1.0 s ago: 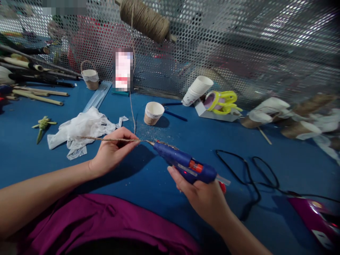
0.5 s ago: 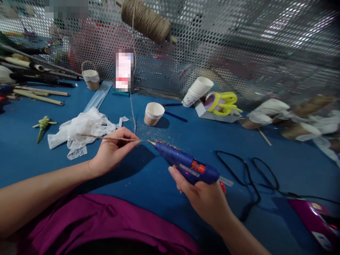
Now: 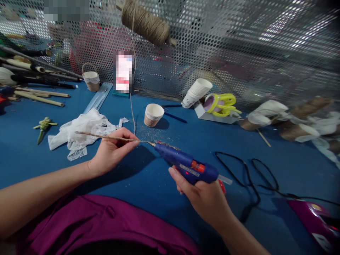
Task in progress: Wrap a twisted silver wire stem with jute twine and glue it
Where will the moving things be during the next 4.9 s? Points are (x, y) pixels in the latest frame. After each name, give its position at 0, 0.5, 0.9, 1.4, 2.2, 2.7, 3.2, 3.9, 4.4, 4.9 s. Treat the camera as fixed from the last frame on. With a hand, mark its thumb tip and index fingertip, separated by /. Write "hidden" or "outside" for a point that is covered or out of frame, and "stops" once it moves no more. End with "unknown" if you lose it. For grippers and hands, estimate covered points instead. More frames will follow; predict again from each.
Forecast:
blue hot glue gun: (189, 165) (190, 160) (197, 148) (201, 136) (199, 143) stops
twine-wrapped wire stem: (109, 137) (110, 135) (112, 134) (116, 135) (142, 150) (152, 150) (170, 143) (173, 145) (175, 146) (175, 149)
left hand: (138, 142)/(137, 143) (137, 141)/(136, 142) (139, 142)/(138, 143) (141, 145)/(139, 147) (150, 175)/(146, 177) (153, 176)/(143, 174) (150, 161)/(146, 164) (149, 160)/(146, 163) (149, 162)/(146, 165) (150, 167)/(151, 169)
right hand: (172, 172)/(171, 181) (172, 167)/(172, 173) (186, 155)/(182, 157) (195, 139)/(198, 149) (152, 157)/(160, 156) (147, 161)/(156, 169) (155, 150)/(161, 154) (159, 151)/(160, 154) (160, 154)/(159, 156) (160, 157)/(159, 158)

